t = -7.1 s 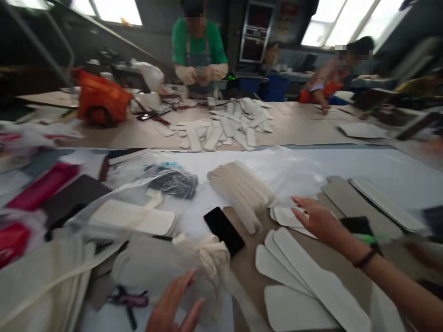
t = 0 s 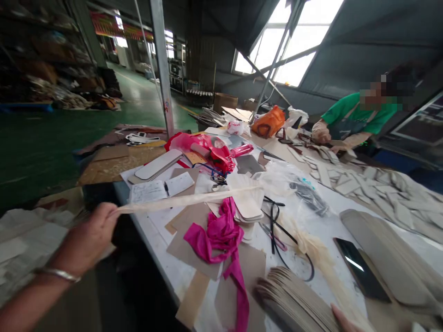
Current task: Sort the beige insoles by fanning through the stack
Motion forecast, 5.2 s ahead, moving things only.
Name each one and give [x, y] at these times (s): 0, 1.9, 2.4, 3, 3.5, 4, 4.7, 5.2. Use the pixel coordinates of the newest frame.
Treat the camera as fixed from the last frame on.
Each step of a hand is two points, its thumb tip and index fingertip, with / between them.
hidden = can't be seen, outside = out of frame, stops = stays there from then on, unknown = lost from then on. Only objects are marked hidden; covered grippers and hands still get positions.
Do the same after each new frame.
stack of beige insoles: hidden [302, 320] outside outside outside outside stops

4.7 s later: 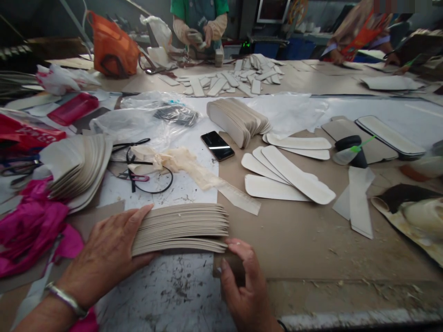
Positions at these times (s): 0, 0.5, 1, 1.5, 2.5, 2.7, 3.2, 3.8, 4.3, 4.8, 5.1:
left hand: [150, 245]/[150, 208] [147, 244]/[148, 208] [144, 247]/[148, 210] [145, 248]/[148, 210] [144, 249]/[148, 212] [146, 249]/[149, 211] [148, 250]/[149, 211] [145, 252]/[149, 212] stops
right hand: [230, 265]/[229, 250] [236, 262]/[235, 235] [232, 256]/[228, 233] [230, 249]/[227, 230] [229, 246]/[224, 234] [228, 247]/[223, 238] [228, 252]/[222, 241] [228, 262]/[231, 243] [227, 257]/[235, 227] [227, 259]/[233, 226] [228, 260]/[231, 227]

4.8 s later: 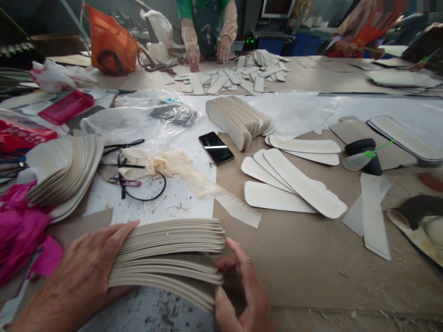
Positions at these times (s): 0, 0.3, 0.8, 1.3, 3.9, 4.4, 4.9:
right hand: [221, 285]/[229, 245] [222, 287]/[226, 246] [225, 288]/[222, 259] [226, 283]/[221, 262] unknown

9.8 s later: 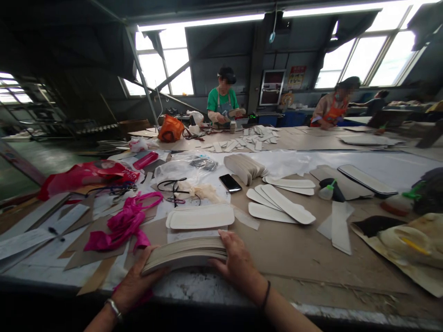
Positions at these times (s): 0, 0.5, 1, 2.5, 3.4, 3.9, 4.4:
stack of beige insoles: [186, 253] [184, 251] [189, 267] [186, 268] [189, 263] [188, 262] [193, 262]
left hand: [164, 263]/[161, 250] [165, 260]/[159, 251] [164, 279]/[159, 258] [165, 280]/[162, 263] unknown
right hand: [213, 263]/[217, 233] [222, 238]/[223, 237] [232, 238]/[226, 234] [240, 242]/[236, 247] [236, 239]/[235, 244] stops

